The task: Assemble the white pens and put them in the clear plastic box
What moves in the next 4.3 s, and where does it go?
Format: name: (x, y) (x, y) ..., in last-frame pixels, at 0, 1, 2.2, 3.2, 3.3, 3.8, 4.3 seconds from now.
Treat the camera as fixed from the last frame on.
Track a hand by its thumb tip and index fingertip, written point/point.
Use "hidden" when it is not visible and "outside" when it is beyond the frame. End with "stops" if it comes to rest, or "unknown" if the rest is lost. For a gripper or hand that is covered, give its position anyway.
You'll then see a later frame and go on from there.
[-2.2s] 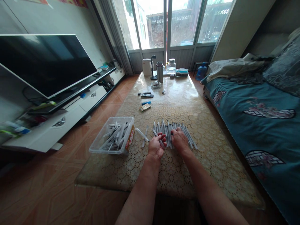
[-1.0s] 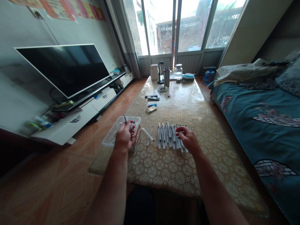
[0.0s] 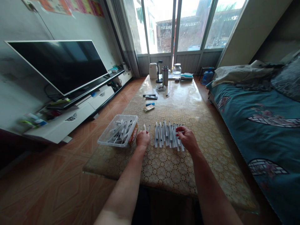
white pen: (145, 130) (164, 132) (161, 129) stops
left hand: (149, 133)/(148, 134) (167, 133)/(168, 130) (167, 132)/(166, 130) (162, 130)/(162, 134) stops
right hand: (177, 132)/(175, 131) (176, 130)/(177, 133) (166, 134)/(164, 135) (161, 135)/(163, 143) (161, 134)/(163, 142) (162, 136)/(166, 141) (163, 135)/(166, 142)

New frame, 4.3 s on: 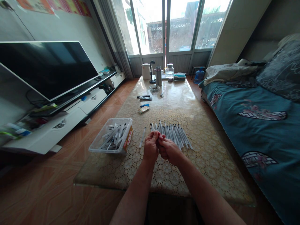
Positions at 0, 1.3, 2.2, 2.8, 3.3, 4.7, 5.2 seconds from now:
white pen: (155, 132) (157, 144) (155, 133) (155, 133) (153, 133) (158, 140) (162, 144)
left hand: (157, 132)/(158, 134) (162, 138)/(165, 136) (159, 132)/(159, 133) (158, 132)/(158, 133) (157, 131)/(157, 133) (159, 134)/(160, 133) (163, 138)/(165, 137)
right hand: (159, 137)/(162, 144) (168, 134)/(171, 136) (166, 133)/(167, 136) (166, 134)/(167, 141) (164, 135)/(166, 140) (175, 140)/(181, 142) (170, 140)/(167, 137)

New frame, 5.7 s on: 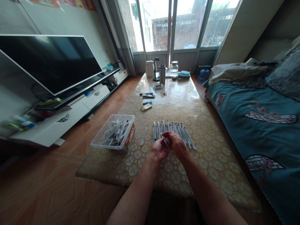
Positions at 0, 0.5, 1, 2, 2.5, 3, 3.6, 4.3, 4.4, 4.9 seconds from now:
white pen: (165, 142) (158, 142) (150, 138) (125, 123) (116, 124) hidden hidden hidden hidden hidden
white pen: (144, 134) (144, 134) (144, 134) (144, 134) (145, 132) (142, 134) (160, 145) (160, 140) (161, 140) (163, 141)
left hand: (165, 138)/(166, 137) (158, 135)/(159, 136) (150, 133)/(150, 132) (132, 123)/(131, 122) (115, 126)/(114, 120) (126, 126)/(119, 120) (140, 126)/(135, 119) (159, 133)/(162, 140) stops
right hand: (169, 132)/(163, 136) (176, 127)/(171, 130) (164, 133)/(161, 130) (150, 136)/(147, 136) (143, 145)/(141, 144) (148, 143)/(145, 140) (160, 147)/(158, 144) (159, 144)/(164, 150) stops

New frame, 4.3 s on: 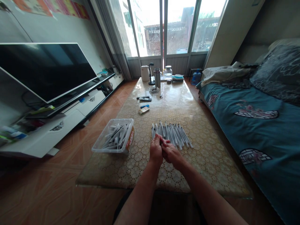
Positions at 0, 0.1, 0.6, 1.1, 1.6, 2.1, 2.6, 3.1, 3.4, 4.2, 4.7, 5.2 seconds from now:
white pen: (160, 140) (160, 141) (162, 141) (163, 142) (162, 142) (163, 149) (160, 137) (157, 139) (157, 139) (156, 139) (156, 139) (157, 136)
left hand: (158, 134)/(162, 140) (158, 134)/(162, 140) (160, 133)/(163, 139) (160, 134)/(163, 140) (159, 133)/(162, 139) (169, 140)/(169, 140) (163, 139)/(163, 135) (160, 137)/(160, 138) (160, 138)/(160, 138) (160, 138)/(160, 138) (160, 137)/(159, 138) (159, 135)/(160, 136)
right hand: (159, 144)/(164, 150) (159, 143)/(164, 150) (161, 143)/(163, 148) (162, 147)/(163, 147) (161, 144)/(161, 148) (170, 135)/(169, 137) (169, 137)/(172, 139) (165, 138)/(168, 144) (166, 137)/(167, 144) (165, 138)/(166, 143) (165, 137)/(167, 144) (166, 137)/(168, 141)

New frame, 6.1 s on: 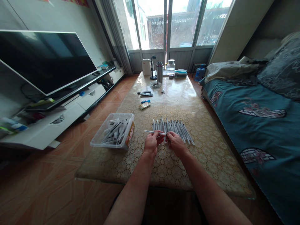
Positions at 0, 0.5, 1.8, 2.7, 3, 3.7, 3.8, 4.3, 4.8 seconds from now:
white pen: (156, 133) (155, 130) (164, 140) (150, 127) (117, 119) hidden hidden hidden hidden
white pen: (189, 134) (189, 134) (189, 134) (186, 131) (186, 131) (188, 130) (187, 129) (169, 135) (167, 135)
left hand: (158, 131)/(159, 132) (157, 128)/(155, 127) (164, 135)/(166, 135) (156, 130)/(155, 128) (122, 124)/(122, 121) (155, 127)/(157, 123) (167, 131)/(170, 128) (168, 130)/(171, 134) (168, 128)/(169, 133)
right hand: (166, 132)/(167, 137) (165, 134)/(165, 139) (168, 140)/(164, 134) (191, 139)/(188, 134) (192, 139)/(189, 135) (192, 137)/(190, 136) (190, 136)/(189, 134) (169, 138)/(169, 140) (167, 135)/(168, 139)

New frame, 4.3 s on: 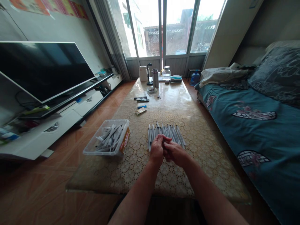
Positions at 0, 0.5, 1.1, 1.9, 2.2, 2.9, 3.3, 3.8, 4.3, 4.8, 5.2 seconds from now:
white pen: (163, 141) (161, 141) (160, 141) (158, 141) (156, 138) (164, 136) (157, 136) (157, 136) stops
left hand: (162, 135)/(165, 139) (161, 134)/(163, 138) (161, 134)/(161, 138) (158, 132)/(159, 136) (157, 132)/(157, 132) (163, 138)/(164, 134) (160, 133)/(159, 135) (158, 133)/(158, 136) (158, 133)/(158, 136) (156, 133)/(157, 136) (155, 134)/(156, 137)
right hand: (162, 143)/(163, 146) (160, 140)/(162, 144) (159, 140)/(161, 144) (159, 142)/(160, 146) (166, 145)/(164, 144) (174, 135)/(175, 142) (169, 137)/(171, 145) (167, 137)/(168, 144) (166, 139)/(169, 143) (165, 140)/(167, 141) (164, 140)/(166, 142)

